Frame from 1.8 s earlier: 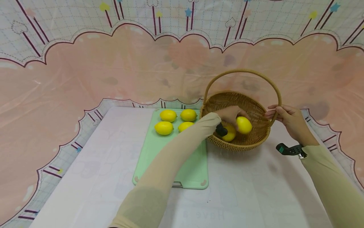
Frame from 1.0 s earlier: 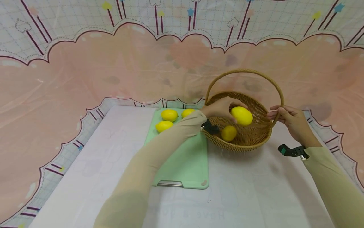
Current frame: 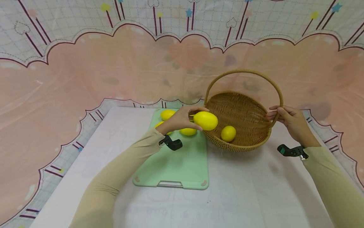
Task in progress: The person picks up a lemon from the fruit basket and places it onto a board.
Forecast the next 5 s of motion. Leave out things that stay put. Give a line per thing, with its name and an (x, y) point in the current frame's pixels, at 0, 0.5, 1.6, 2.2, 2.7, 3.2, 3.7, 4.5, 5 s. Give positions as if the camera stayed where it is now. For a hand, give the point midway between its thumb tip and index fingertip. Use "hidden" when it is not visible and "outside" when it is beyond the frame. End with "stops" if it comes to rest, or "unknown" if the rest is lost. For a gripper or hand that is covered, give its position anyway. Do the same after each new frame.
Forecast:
yellow lemon: (205, 120) (192, 129) (187, 145) (188, 147) (184, 146) (185, 146) (188, 147) (188, 145) (186, 144)
left hand: (202, 120) (189, 129) (184, 145) (185, 146) (181, 146) (179, 145) (182, 146) (182, 144) (182, 143)

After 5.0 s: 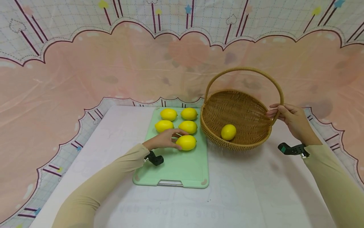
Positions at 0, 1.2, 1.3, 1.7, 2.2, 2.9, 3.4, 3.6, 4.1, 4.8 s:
left hand: (182, 142) (184, 143) (184, 143) (185, 143) (185, 143) (197, 115) (227, 111) (232, 114) (233, 124) (227, 130)

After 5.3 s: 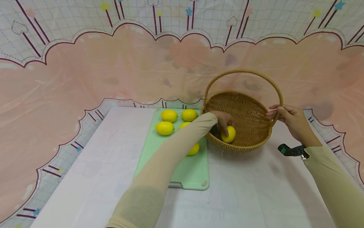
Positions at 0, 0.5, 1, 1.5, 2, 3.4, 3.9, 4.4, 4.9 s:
yellow lemon: (228, 134) (228, 134) (230, 133) (229, 133) (229, 132) (234, 127) (240, 114) (240, 106) (226, 110)
left hand: (227, 133) (227, 134) (229, 131) (229, 132) (227, 131) (232, 128) (237, 115) (238, 106) (223, 110)

